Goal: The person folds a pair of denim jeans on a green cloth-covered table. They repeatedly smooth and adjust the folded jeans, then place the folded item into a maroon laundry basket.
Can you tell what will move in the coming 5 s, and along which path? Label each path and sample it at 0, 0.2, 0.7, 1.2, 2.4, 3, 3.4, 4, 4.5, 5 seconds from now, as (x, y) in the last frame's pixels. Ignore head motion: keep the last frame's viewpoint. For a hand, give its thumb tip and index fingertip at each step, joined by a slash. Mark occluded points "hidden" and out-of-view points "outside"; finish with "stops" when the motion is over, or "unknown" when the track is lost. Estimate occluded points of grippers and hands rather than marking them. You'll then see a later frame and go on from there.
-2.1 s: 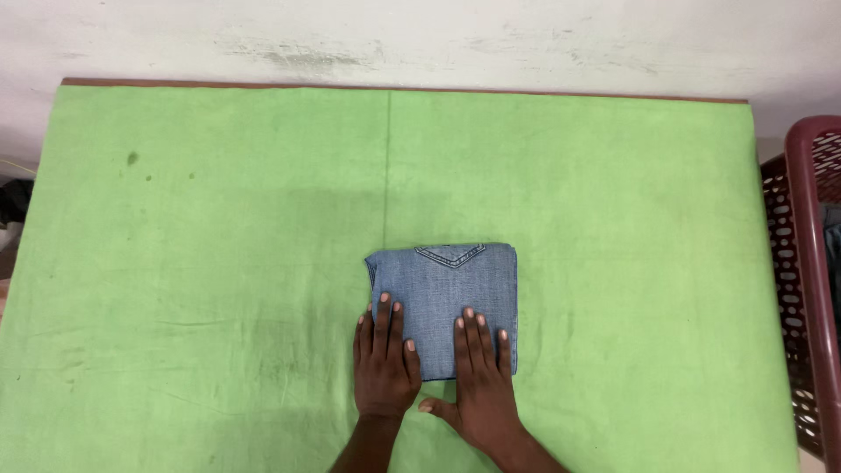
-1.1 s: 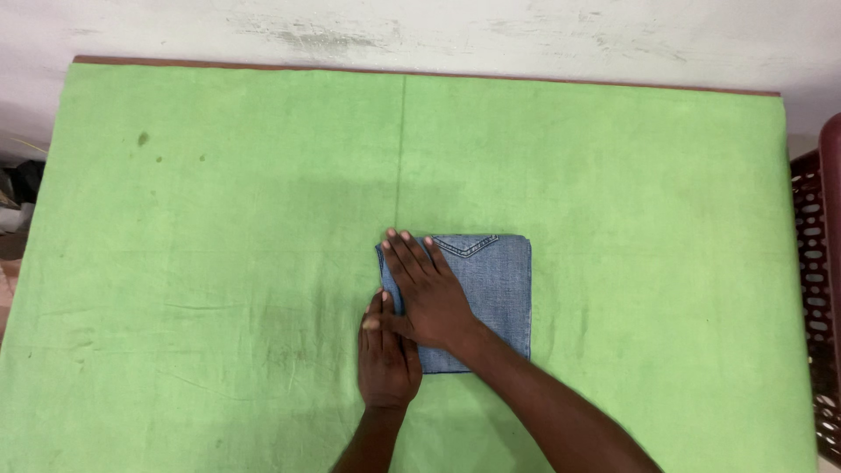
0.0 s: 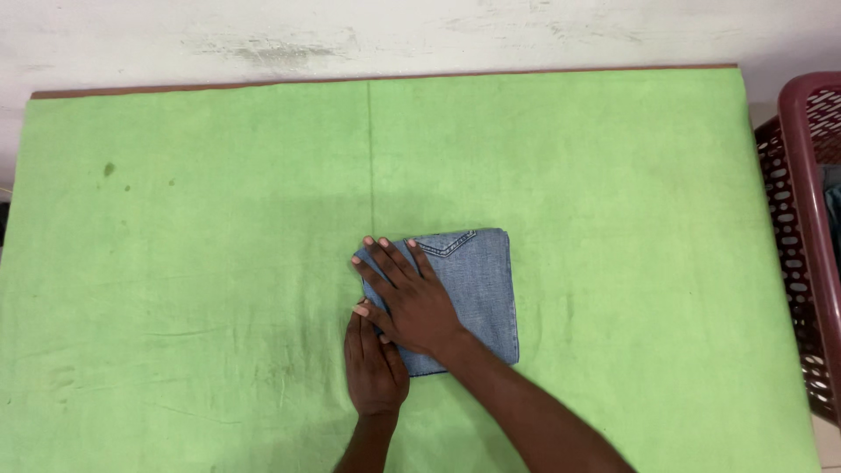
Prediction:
folded blue denim jeans: (440, 302) (440, 302) (440, 302) (440, 302) (444, 320) (432, 275) stops
left hand: (383, 332)/(364, 301) (381, 333)/(367, 302) (388, 333)/(370, 300) (467, 341)/(447, 285) (398, 301)/(386, 261) (379, 356)/(394, 330) (419, 319)/(421, 279) (422, 300)/(415, 262) (408, 270)/(389, 234) (398, 263)/(372, 229)
right hand: (356, 308)/(364, 251) (428, 267)/(458, 214) (452, 296)/(466, 257) (455, 295)/(461, 256) (476, 299)/(473, 249) (486, 350)/(471, 313) (422, 324)/(434, 281) (415, 230)/(436, 184) (444, 270)/(470, 228) (447, 252)/(477, 210)

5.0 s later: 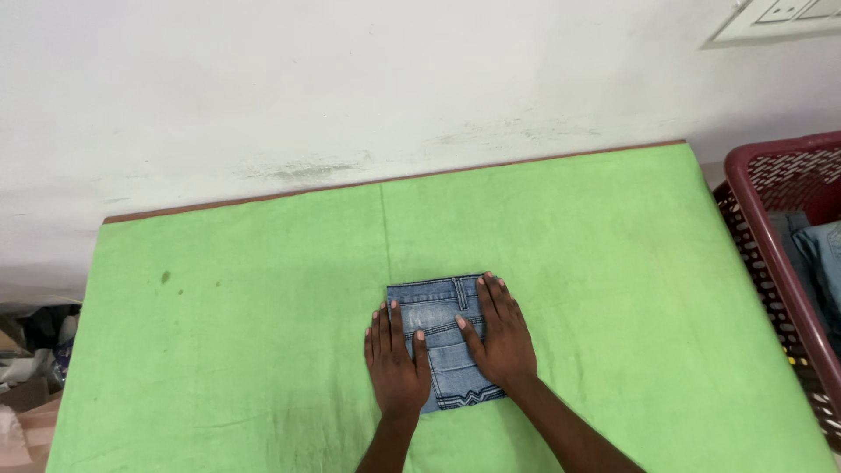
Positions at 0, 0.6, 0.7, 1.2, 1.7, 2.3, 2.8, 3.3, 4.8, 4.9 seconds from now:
left hand: (418, 332)/(393, 304) (409, 377)/(383, 378) (405, 378)/(386, 379) (379, 375)/(373, 367) (405, 364)/(373, 344) (420, 307)/(398, 282) stops
right hand: (460, 319)/(483, 279) (481, 318)/(488, 298) (481, 317)/(488, 298) (481, 316)/(487, 297) (480, 317)/(485, 298) (477, 316)/(485, 294) (450, 315)/(476, 276) (434, 329)/(449, 282) (438, 299)/(475, 251) (439, 298)/(474, 248)

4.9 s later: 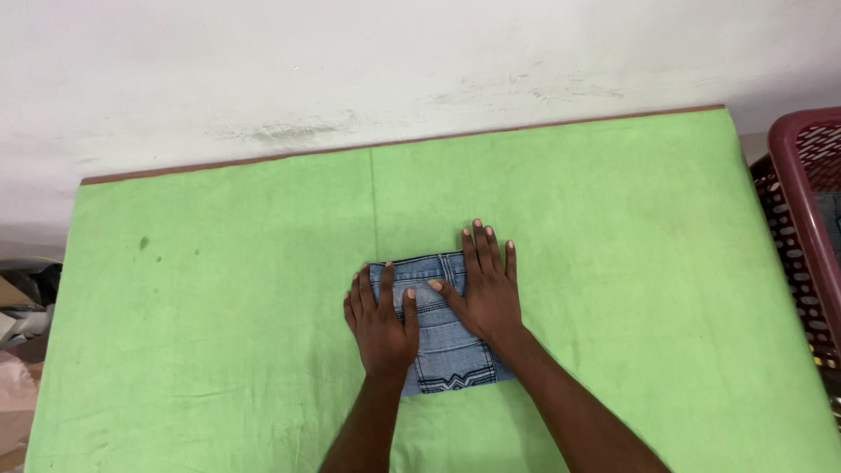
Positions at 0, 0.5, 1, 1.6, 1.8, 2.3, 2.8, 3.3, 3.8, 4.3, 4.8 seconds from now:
right hand: (432, 280)/(472, 226) (468, 355)/(489, 310) (456, 270)/(484, 231) (453, 368)/(466, 322) (448, 302)/(459, 264) (438, 314)/(449, 254) (449, 314)/(444, 268) (479, 272)/(477, 266) (476, 281)/(479, 273) (474, 285)/(480, 276) (469, 288)/(476, 281)

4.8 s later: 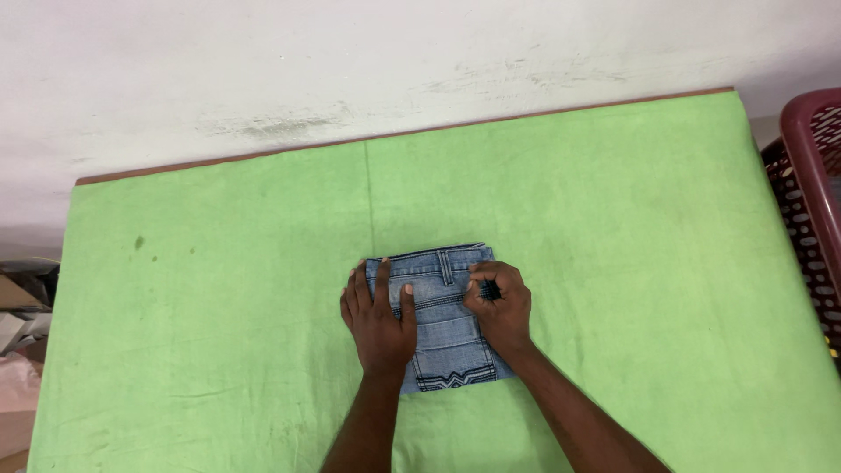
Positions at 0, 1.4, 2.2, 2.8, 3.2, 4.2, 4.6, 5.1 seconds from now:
right hand: (469, 284)/(475, 276) (429, 292)/(456, 247) (417, 268)/(455, 227) (480, 329)/(501, 294) (455, 257)/(495, 224) (526, 328)/(518, 298) (444, 318)/(437, 312) (412, 308)/(418, 262)

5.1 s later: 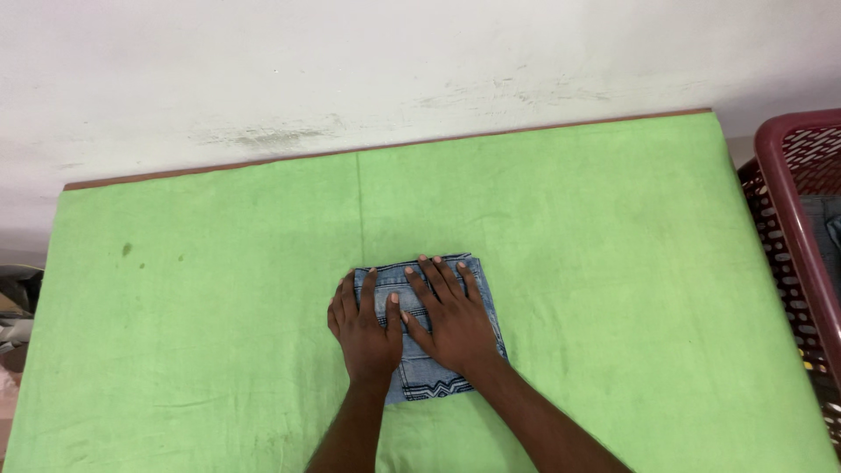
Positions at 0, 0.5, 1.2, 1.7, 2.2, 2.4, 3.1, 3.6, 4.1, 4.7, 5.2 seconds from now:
right hand: (405, 314)/(411, 269) (431, 349)/(447, 299) (385, 351)/(402, 294) (419, 295)/(424, 260) (478, 351)/(486, 316) (467, 286)/(470, 265) (449, 291)/(464, 256) (366, 362)/(378, 281) (419, 315)/(433, 264) (417, 307)/(434, 265) (418, 307)/(434, 266)

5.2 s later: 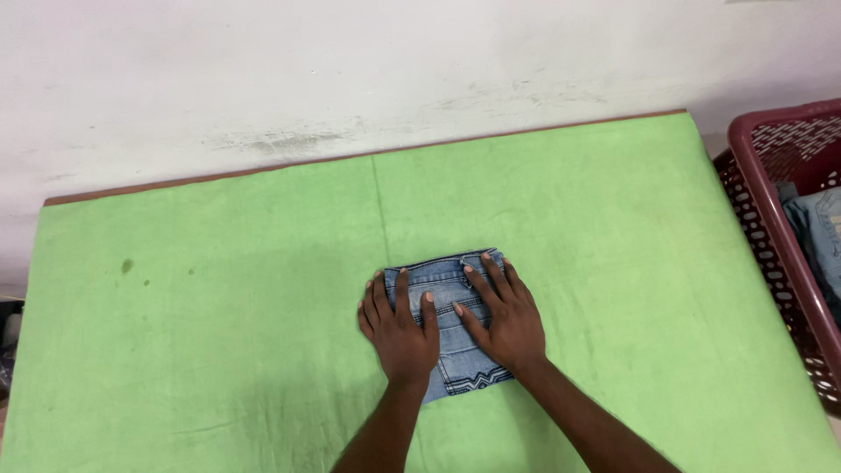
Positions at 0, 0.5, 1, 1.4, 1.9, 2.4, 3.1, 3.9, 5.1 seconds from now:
right hand: (458, 307)/(470, 266) (458, 308)/(470, 267) (460, 308)/(472, 269) (463, 310)/(474, 269) (436, 324)/(446, 270) (445, 360)/(455, 298) (440, 363)/(446, 294) (407, 323)/(412, 276) (442, 336)/(454, 271)

